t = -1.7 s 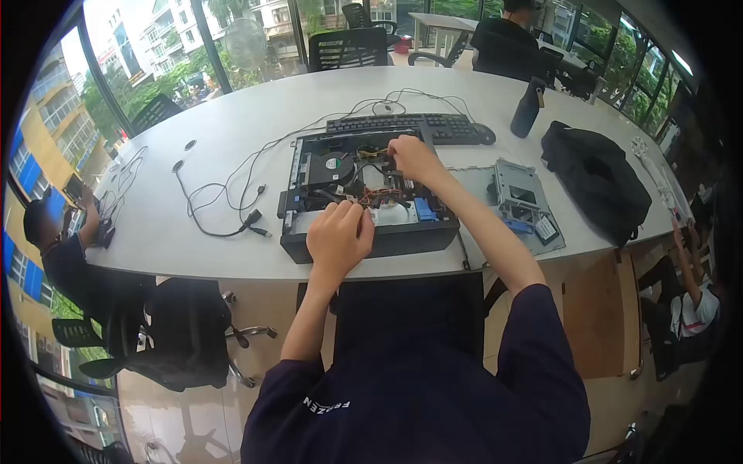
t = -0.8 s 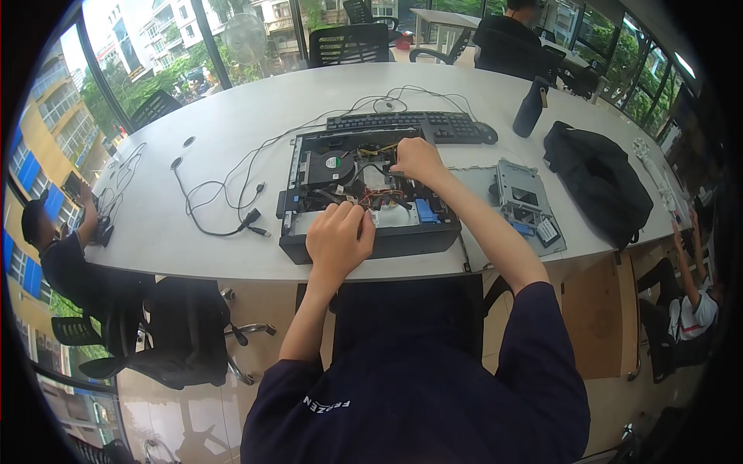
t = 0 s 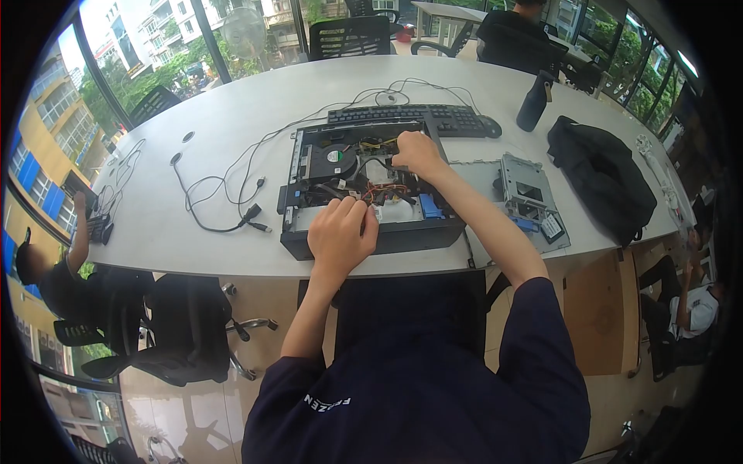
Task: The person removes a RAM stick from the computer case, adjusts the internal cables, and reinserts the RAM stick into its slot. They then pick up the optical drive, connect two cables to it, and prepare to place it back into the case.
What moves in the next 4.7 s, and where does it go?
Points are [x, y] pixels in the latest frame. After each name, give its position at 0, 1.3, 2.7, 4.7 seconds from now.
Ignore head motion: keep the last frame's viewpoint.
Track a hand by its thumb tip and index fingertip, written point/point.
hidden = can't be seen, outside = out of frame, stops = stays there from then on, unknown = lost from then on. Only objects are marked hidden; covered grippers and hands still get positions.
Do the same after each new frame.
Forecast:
right hand: [396, 162]/[405, 156] [478, 173]/[475, 168] [401, 144]/[391, 136] [397, 155]/[395, 145]

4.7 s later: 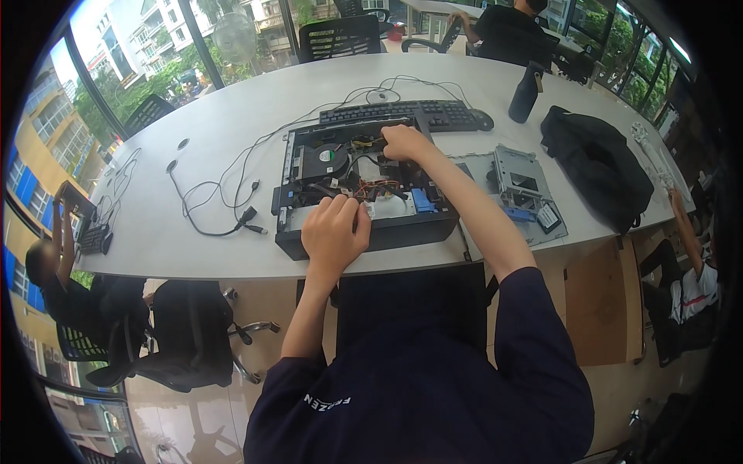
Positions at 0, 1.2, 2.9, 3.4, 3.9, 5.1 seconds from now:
right hand: [389, 152]/[387, 142] [404, 187]/[389, 164] [404, 190]/[385, 174] stops

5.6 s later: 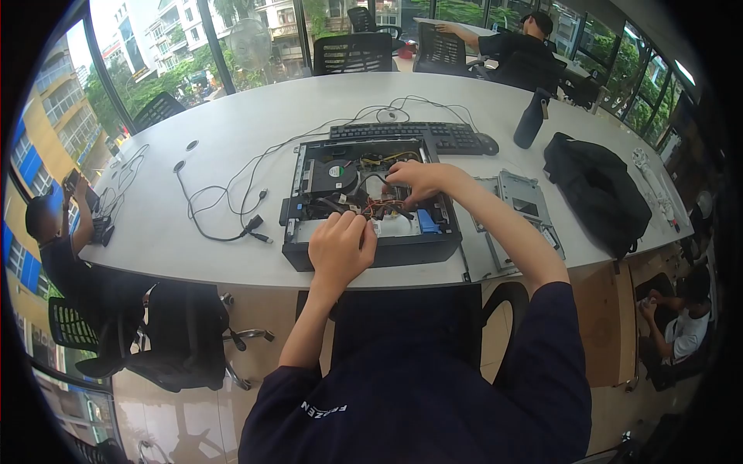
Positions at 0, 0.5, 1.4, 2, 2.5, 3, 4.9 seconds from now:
right hand: [407, 211]/[385, 191] [409, 212]/[386, 188] [411, 211]/[389, 186] [411, 212]/[387, 186] [408, 205]/[385, 183] [401, 177]/[399, 171] [475, 201]/[478, 193]

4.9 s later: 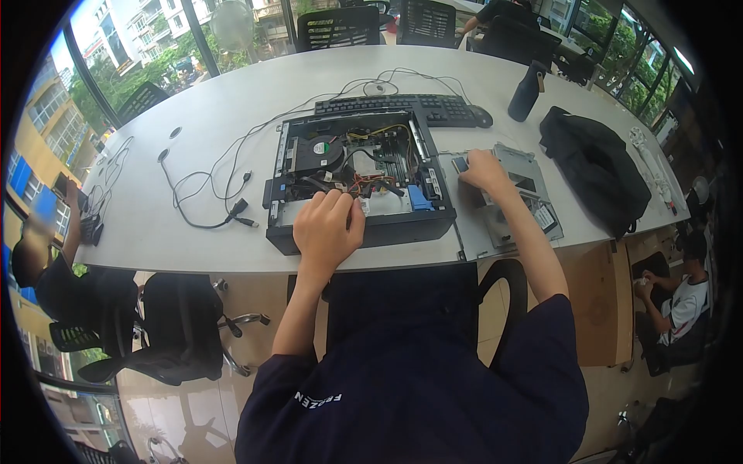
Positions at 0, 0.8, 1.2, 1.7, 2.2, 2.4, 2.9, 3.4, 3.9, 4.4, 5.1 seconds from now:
bundle of internal power cables: [368, 184] [368, 184] [368, 184] [368, 184] [361, 192] [363, 192] [366, 192] [373, 200] stops
right hand: [468, 175]/[472, 167] [453, 160]/[454, 143] [415, 155]/[424, 137] [376, 176]/[366, 167] [375, 199]/[361, 170] [375, 201]/[360, 171] [379, 201]/[362, 178] [380, 207]/[381, 191] [380, 206]/[382, 192] [384, 207]/[385, 194] [375, 206]/[373, 192]

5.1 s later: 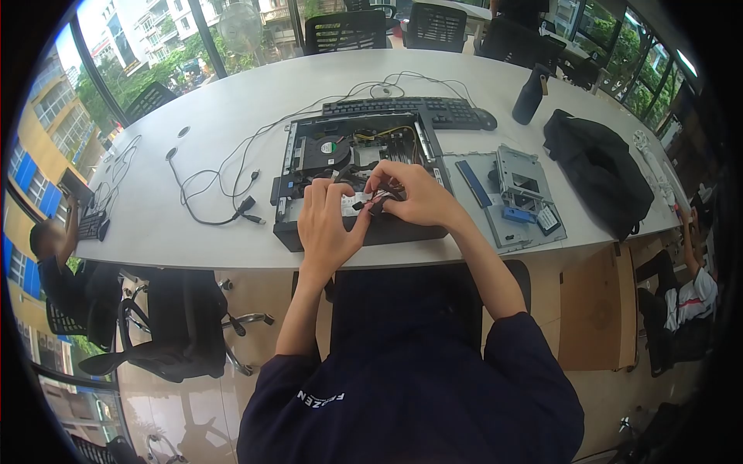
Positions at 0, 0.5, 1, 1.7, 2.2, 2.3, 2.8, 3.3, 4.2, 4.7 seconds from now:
bundle of internal power cables: [375, 198] [370, 190] [369, 184] [369, 185] [368, 185] [367, 185] [366, 188] stops
left hand: [362, 211]/[349, 196] [361, 209]/[358, 197] [366, 208]/[363, 200] [363, 208]/[363, 201] [364, 207]/[363, 202] [363, 207]/[362, 201] [360, 207]/[355, 180] [361, 208]/[360, 196] [345, 207]/[318, 196] [346, 205]/[338, 190]
right hand: [381, 203]/[379, 189] [378, 208]/[367, 178] [382, 199]/[378, 179] [384, 176]/[384, 170] [383, 175]/[382, 171] [381, 175]/[379, 168] [376, 186]/[374, 176] [376, 188]/[370, 173] [382, 177]/[389, 185] [377, 184]/[378, 183]

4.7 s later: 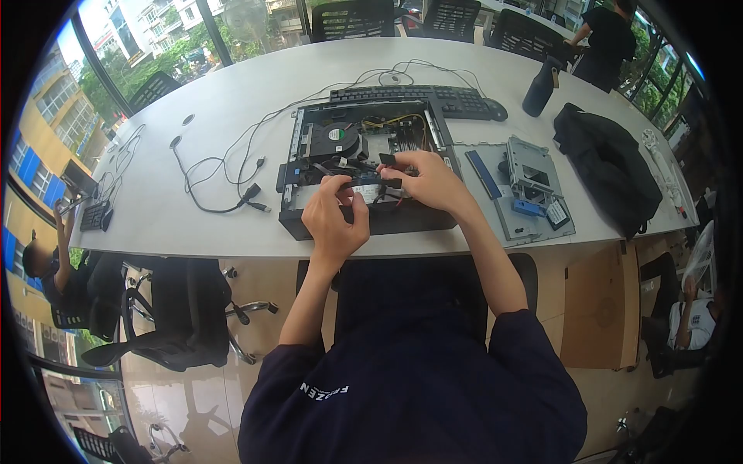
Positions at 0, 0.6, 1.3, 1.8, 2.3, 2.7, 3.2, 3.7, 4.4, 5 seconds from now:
bundle of internal power cables: [376, 181] [379, 185] [380, 196] [378, 192] [377, 196] [374, 197] [373, 197] [373, 198] [373, 200] [378, 198]
left hand: [354, 193]/[346, 177] [355, 193]/[345, 181] [382, 203]/[356, 182] [384, 204]/[360, 190] [380, 204]/[365, 196] [379, 204]/[365, 196] [376, 204]/[365, 196] [376, 206]/[364, 197] [374, 206]/[363, 199] [377, 215]/[372, 194]
right hand: [386, 172]/[387, 171] [395, 173]/[390, 169] [413, 206]/[390, 201] [417, 190]/[386, 189] [391, 195]/[386, 190] [387, 203]/[383, 192] [386, 200]/[382, 191] [385, 203]/[378, 191] stops

